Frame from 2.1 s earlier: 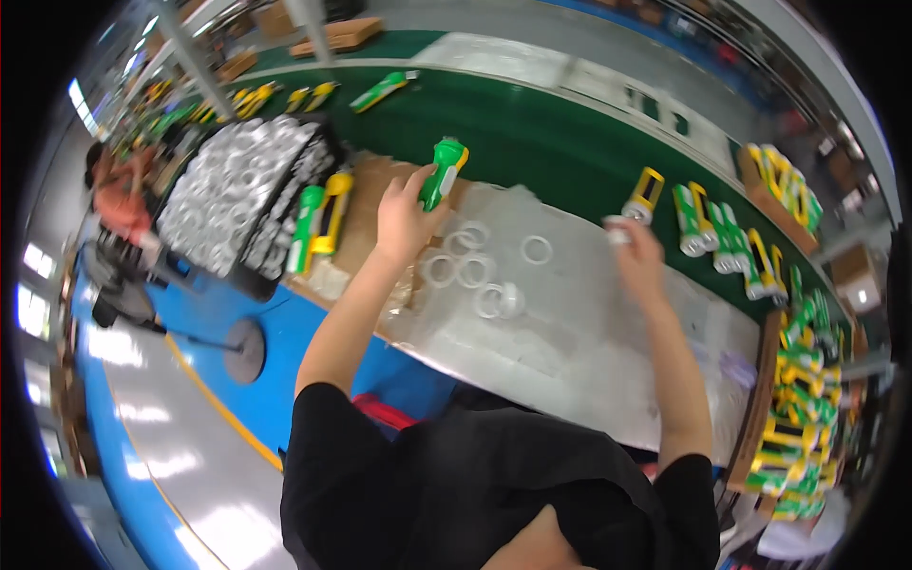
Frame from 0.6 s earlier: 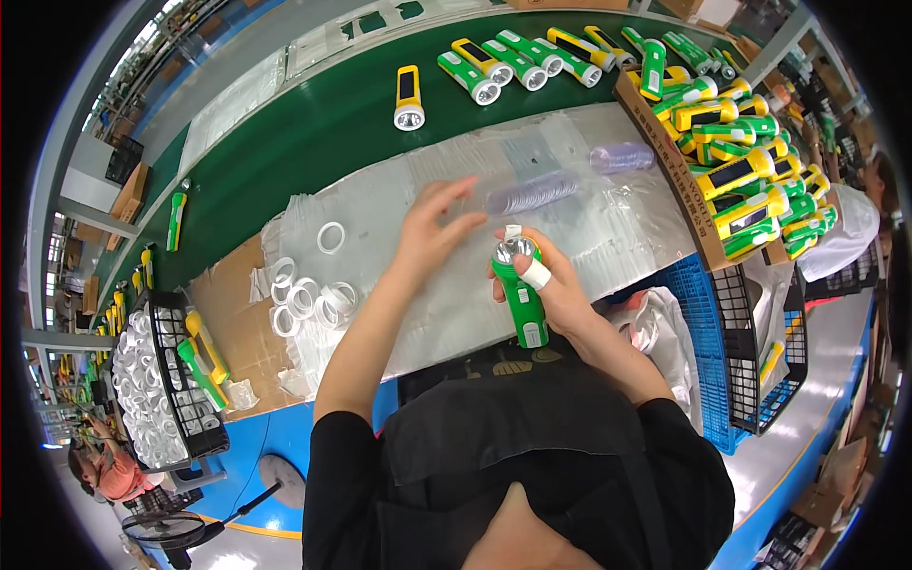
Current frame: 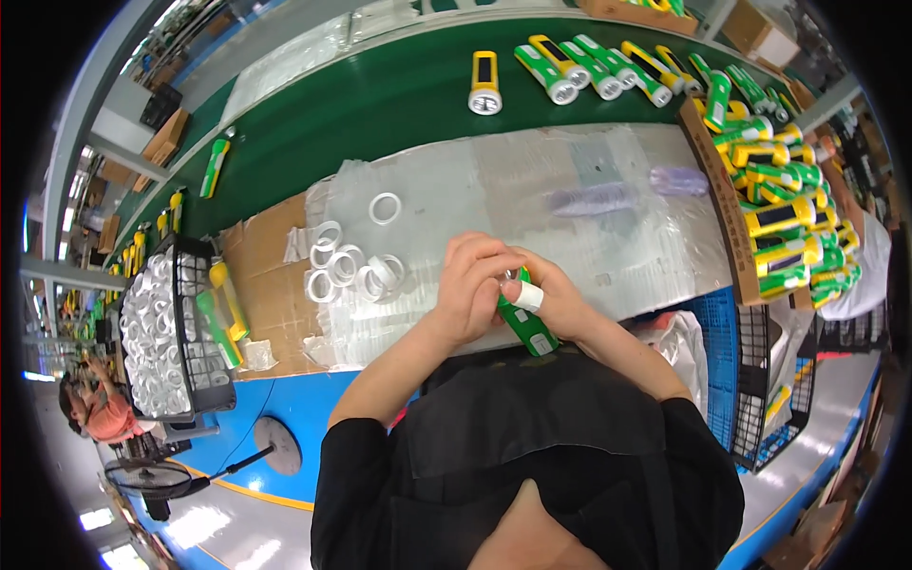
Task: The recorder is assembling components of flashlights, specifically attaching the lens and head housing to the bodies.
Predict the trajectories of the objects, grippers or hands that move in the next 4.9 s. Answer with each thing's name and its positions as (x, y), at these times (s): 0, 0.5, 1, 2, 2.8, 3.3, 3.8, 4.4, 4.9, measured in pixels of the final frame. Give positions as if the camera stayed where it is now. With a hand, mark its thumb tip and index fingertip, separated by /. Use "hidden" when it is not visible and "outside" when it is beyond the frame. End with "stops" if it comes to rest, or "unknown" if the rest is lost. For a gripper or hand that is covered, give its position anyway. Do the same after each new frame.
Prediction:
green and yellow flashlight: (526, 316) (492, 236) (499, 240) (521, 240) (518, 241) (517, 246) (518, 240) (439, 143) (448, 67)
white plastic ring: (385, 208) (385, 201) (475, 192) (535, 192) (529, 190) (531, 198) (538, 192) (490, 114) (498, 99)
clear round lens: (509, 274) (491, 202) hidden hidden hidden hidden (540, 189) hidden hidden
left hand: (496, 275)/(517, 255) (402, 218)/(393, 201) (485, 235)/(481, 202) (541, 228)/(539, 198) (530, 224)/(529, 196) (536, 228)/(533, 196) (536, 233)/(524, 174) (429, 176)/(407, 137) (229, 314)/(205, 311)
right hand: (497, 283)/(484, 256) (483, 212)/(479, 179) (484, 215)/(478, 168) (556, 211)/(542, 185) (525, 213)/(551, 174) (535, 240)/(550, 187) (538, 217)/(541, 175) (483, 103)/(484, 97) (455, 94)/(462, 74)

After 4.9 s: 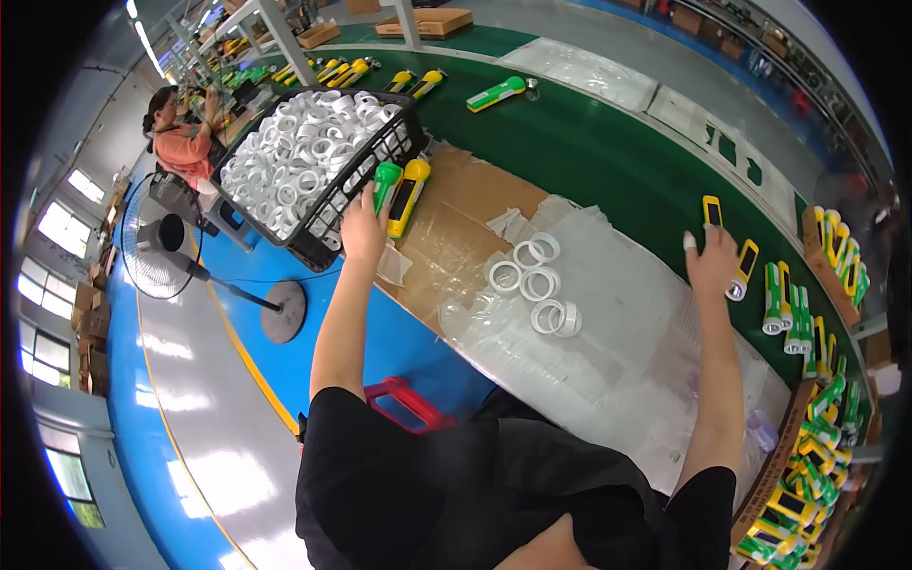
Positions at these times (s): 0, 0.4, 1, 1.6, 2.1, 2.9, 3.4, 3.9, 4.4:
green and yellow flashlight: (712, 221) (740, 260) stops
green and yellow flashlight: (380, 195) (627, 289) (640, 452) (666, 466) (647, 446) (670, 382) (664, 382) (674, 392) (675, 396)
white plastic ring: hidden hidden (570, 321) (570, 321) (570, 321) (582, 303) (675, 346) (695, 367) (696, 382)
clear round lens: hidden hidden hidden (683, 371) (664, 416) (686, 358) hidden hidden hidden
left hand: (389, 204)/(372, 180) (591, 309)/(591, 260) (683, 402)/(687, 413) (675, 389)/(701, 363) (654, 412)/(680, 408) (574, 330)/(588, 308) (658, 384)/(675, 354) (670, 388)/(695, 368) (680, 406)/(697, 387)
right hand: (694, 238)/(710, 229) (622, 289)/(624, 273) (660, 419)/(659, 390) (699, 444)/(690, 420) (658, 417)/(657, 392) (682, 364)/(684, 333) (656, 363)/(683, 329) (696, 390)/(720, 352) (710, 406)/(706, 383)

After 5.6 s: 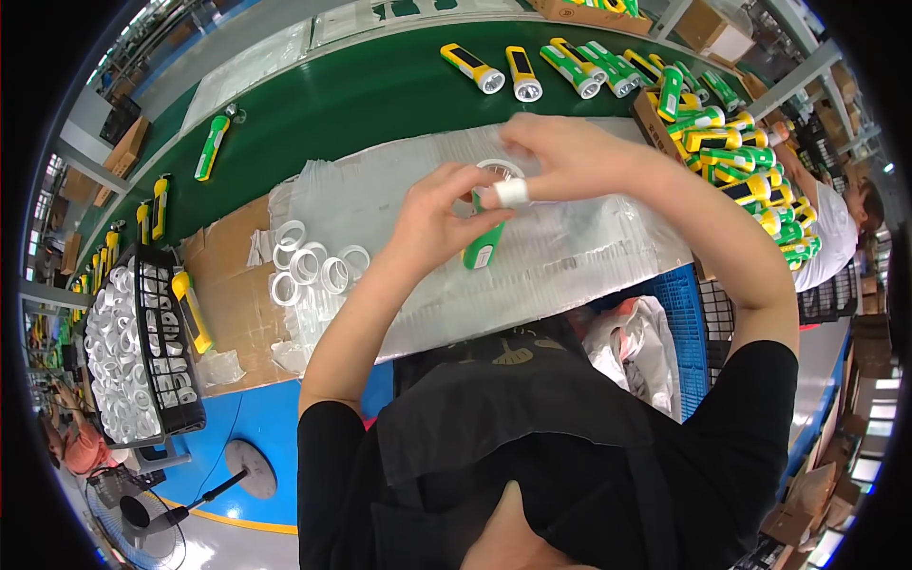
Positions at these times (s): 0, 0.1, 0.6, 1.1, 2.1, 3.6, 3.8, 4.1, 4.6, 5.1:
green and yellow flashlight: (487, 231) (490, 230) (487, 228) (486, 223) (442, 63) (476, 59) stops
green and yellow flashlight: (211, 148) (211, 148) (211, 148) (211, 148) (234, 134) (599, 277) (603, 273) (597, 263) (525, 288) (440, 236)
white plastic ring: (497, 181) (504, 181) (496, 181) (525, 168) hidden (495, 71) stops
white plastic ring: (353, 261) (353, 261) (353, 261) (353, 261) (353, 261) (353, 261) (353, 261) (353, 261) (353, 261) (366, 222)
clear round lens: hidden hidden hidden hidden hidden (519, 193) (515, 196) (533, 211) (492, 210) (443, 211)
left hand: (503, 215)/(501, 182) (507, 214)/(504, 183) (497, 212)/(495, 179) (498, 234)/(489, 155) (245, 151)/(232, 153) (525, 215)/(517, 169) (522, 218)/(516, 175) (531, 240)/(534, 193) (496, 264)/(515, 240) (403, 246)/(386, 197)
right hand: (495, 200)/(526, 163) (490, 208)/(523, 165) (487, 199)/(506, 156) (519, 169)/(511, 154) (438, 88)/(446, 74) (579, 263)/(558, 244) (591, 267)/(566, 248) (587, 262)/(560, 245) (496, 273)/(476, 248) (440, 222)/(419, 200)

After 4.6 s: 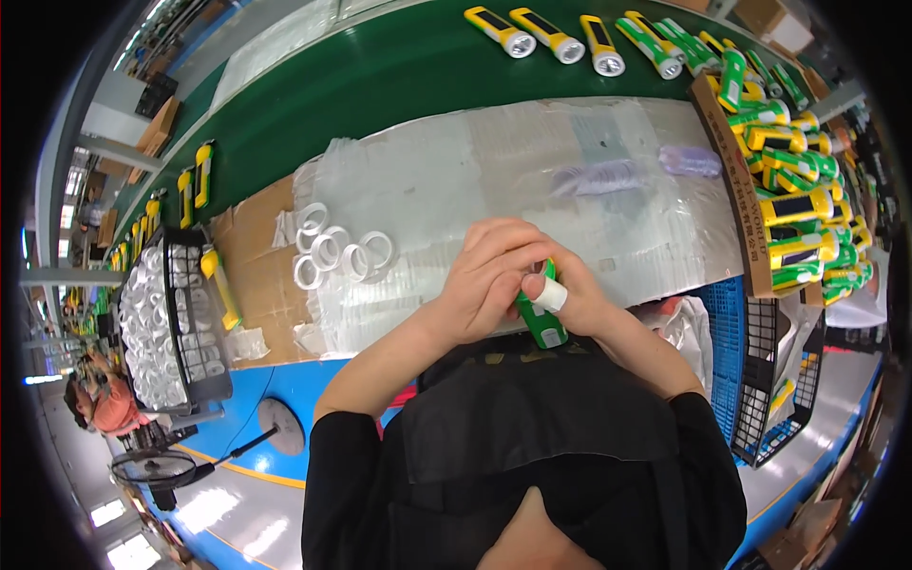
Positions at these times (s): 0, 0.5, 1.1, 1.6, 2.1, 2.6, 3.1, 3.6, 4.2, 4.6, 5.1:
green and yellow flashlight: (542, 309) (405, 268) (434, 237) (456, 252) (477, 236) (484, 234) (479, 235) (417, 226) (474, 295) (484, 303) (488, 315)
white plastic ring: (375, 249) (382, 215) (398, 150) (489, 124) (420, 188) stops
clear round lens: (522, 205) (465, 205) (455, 194) (472, 195) (489, 196) hidden hidden hidden hidden hidden (474, 263)
left hand: (517, 271)/(543, 244) (419, 242)/(401, 190) (417, 175)/(396, 139) (499, 155)/(487, 127) (432, 188)/(417, 170) (440, 201)/(459, 184) (462, 216)/(459, 187) (457, 216)/(454, 181) (452, 265)/(477, 244) (447, 270)/(477, 250) (453, 270)/(484, 230)
right hand: (518, 280)/(501, 247) (458, 220)/(440, 191) (444, 221)/(439, 176) (440, 223)/(432, 167) (469, 220)/(478, 166) (486, 238)/(484, 183) (495, 235)/(487, 180) (474, 225)/(483, 165) (466, 256)/(452, 219) (466, 257)/(448, 239) (474, 280)/(451, 252)

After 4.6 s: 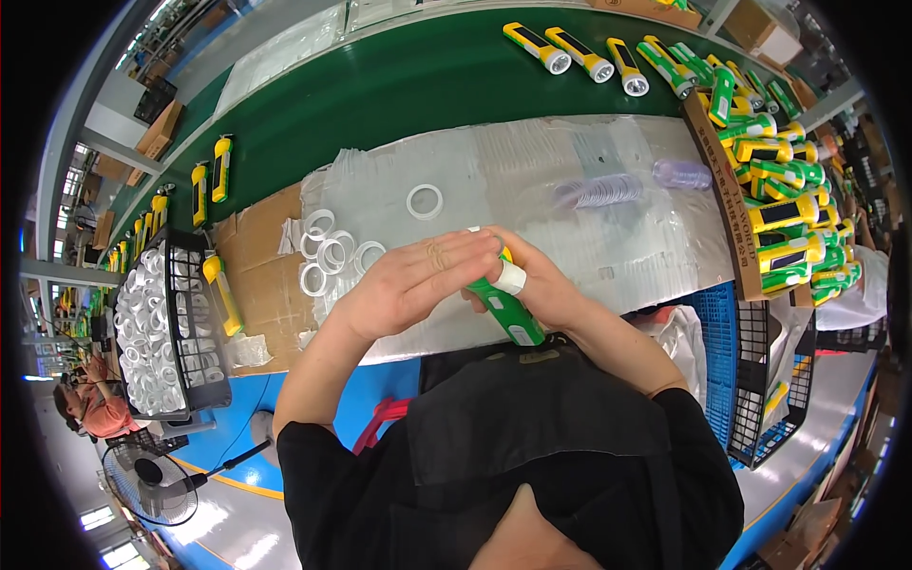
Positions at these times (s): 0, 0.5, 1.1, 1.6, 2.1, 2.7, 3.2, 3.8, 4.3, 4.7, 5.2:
green and yellow flashlight: (506, 299) (509, 309) (508, 310) (488, 228) (497, 218) (511, 230) (517, 226) (511, 231) (515, 225) (483, 162) (536, 41)
white plastic ring: (423, 201) (423, 201) (423, 201) (423, 196) (466, 183) (517, 179) (534, 179) (520, 175) (537, 174) (517, 137) (554, 93)
clear round lens: hidden (486, 268) (487, 233) (487, 207) hidden hidden hidden hidden hidden hidden hidden
left hand: (460, 275)/(491, 255) (469, 273)/(497, 237) (496, 294)/(517, 248) (432, 211)/(418, 203) (475, 223)/(466, 194) (527, 227)/(518, 189) (541, 216)/(530, 186) (540, 204)/(523, 174) (535, 207)/(514, 144) (510, 201)/(504, 153) (247, 285)/(220, 268)
right hand: (479, 262)/(459, 246) (488, 283)/(462, 259) (484, 302)/(469, 254) (475, 221)/(472, 185) (479, 207)/(471, 165) (536, 203)/(525, 166) (546, 204)/(555, 168) (516, 196)/(546, 155) (537, 184)/(545, 150) (509, 134)/(506, 126) (558, 53)/(578, 50)

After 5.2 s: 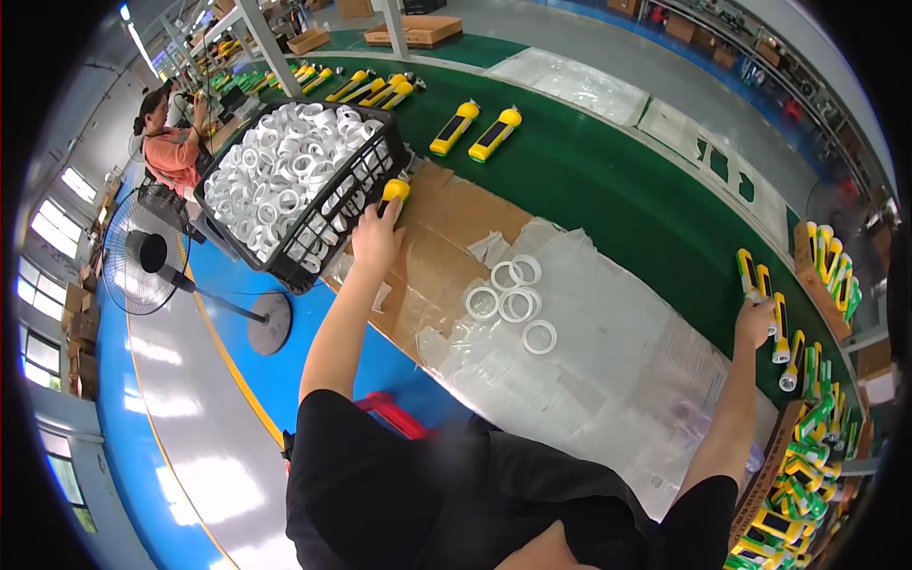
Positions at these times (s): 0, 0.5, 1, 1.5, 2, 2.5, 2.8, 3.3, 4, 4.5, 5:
green and yellow flashlight: (748, 275) (767, 317) stops
green and yellow flashlight: (389, 204) (631, 343) (624, 490) (648, 497) (654, 514) (655, 502) (637, 495) (672, 424) (672, 432) stops
white plastic ring: (742, 353) (768, 341) stops
white plastic ring: (539, 336) (539, 336) (539, 336) (539, 336) (539, 336) (539, 336) (539, 336) (539, 336) (672, 388) (692, 411) (687, 401)
clear round lens: hidden hidden hidden hidden (675, 404) (661, 476) (642, 466) (684, 395) hidden hidden hidden
left hand: (405, 227)/(399, 192) (598, 358)/(617, 319) (667, 414)/(669, 421) (668, 445)/(690, 416) (661, 421)/(688, 392) (646, 480)/(677, 464) (632, 466)/(656, 459) (573, 363)/(608, 316) (645, 408)/(666, 389) (668, 430)/(689, 410) (671, 421)/(688, 398)
right hand: (751, 295)/(762, 303) (631, 337)/(636, 318) (610, 467)/(624, 433) (662, 475)/(661, 448) (678, 504)/(673, 476) (661, 487)/(665, 453) (633, 472)/(635, 439) (676, 406)/(675, 370) (660, 406)/(680, 363) (687, 431)/(698, 404) (681, 417)/(707, 390)

